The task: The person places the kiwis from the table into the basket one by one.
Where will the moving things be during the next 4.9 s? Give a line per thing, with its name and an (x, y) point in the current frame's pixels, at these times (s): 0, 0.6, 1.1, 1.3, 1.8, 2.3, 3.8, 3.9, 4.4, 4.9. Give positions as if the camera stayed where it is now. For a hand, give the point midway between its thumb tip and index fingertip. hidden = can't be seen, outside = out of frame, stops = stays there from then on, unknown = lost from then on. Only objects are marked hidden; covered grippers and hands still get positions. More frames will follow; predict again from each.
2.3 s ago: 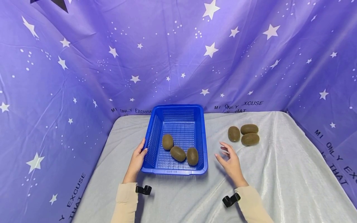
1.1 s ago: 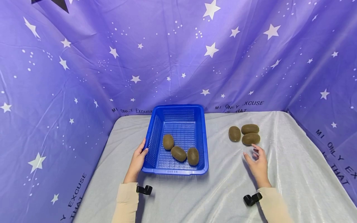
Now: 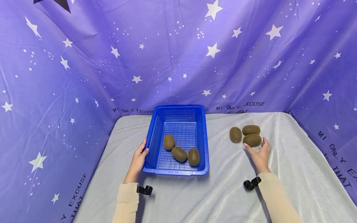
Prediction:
brown kiwi: (252, 140) (252, 140) (253, 141) (251, 142) (243, 138) (233, 135) (201, 134) (200, 135) (197, 139) (192, 139)
right hand: (259, 141) (257, 140) (258, 141) (256, 141) (248, 138) (237, 136) (205, 135) (204, 135) (204, 136) (216, 136)

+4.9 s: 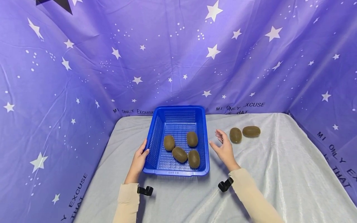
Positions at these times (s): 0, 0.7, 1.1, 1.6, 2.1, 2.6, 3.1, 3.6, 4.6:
right hand: (216, 136) (237, 135) (240, 136) (241, 136) (240, 136) (241, 137) (241, 137) (240, 137) (233, 137)

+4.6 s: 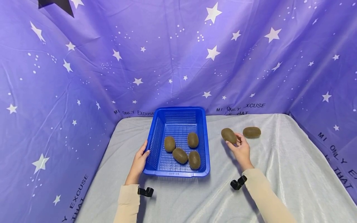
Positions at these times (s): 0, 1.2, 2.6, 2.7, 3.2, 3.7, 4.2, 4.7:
brown kiwi: (229, 136) (212, 136) (197, 146) stops
right hand: (233, 138) (217, 138) (205, 143) (205, 143) (210, 143) (225, 143) (241, 141) (252, 141)

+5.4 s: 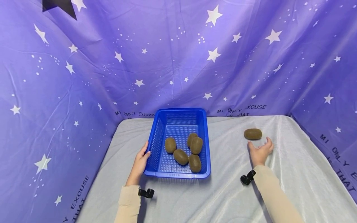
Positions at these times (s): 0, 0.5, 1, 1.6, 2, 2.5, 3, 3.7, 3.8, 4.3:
brown kiwi: (253, 134) (253, 134) (253, 134) (253, 134) (253, 133) (252, 134) (252, 133) (252, 133) (251, 133) (242, 132)
right hand: (262, 139) (262, 138) (261, 136) (259, 134) (258, 133) (258, 134) (257, 133) (257, 132) (256, 132) (246, 132)

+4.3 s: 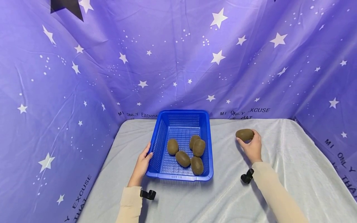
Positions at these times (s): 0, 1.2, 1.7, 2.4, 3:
brown kiwi: (245, 134) (231, 139) (221, 141) (209, 142) hidden
right hand: (249, 135) (235, 141) (226, 141) (212, 143) unknown

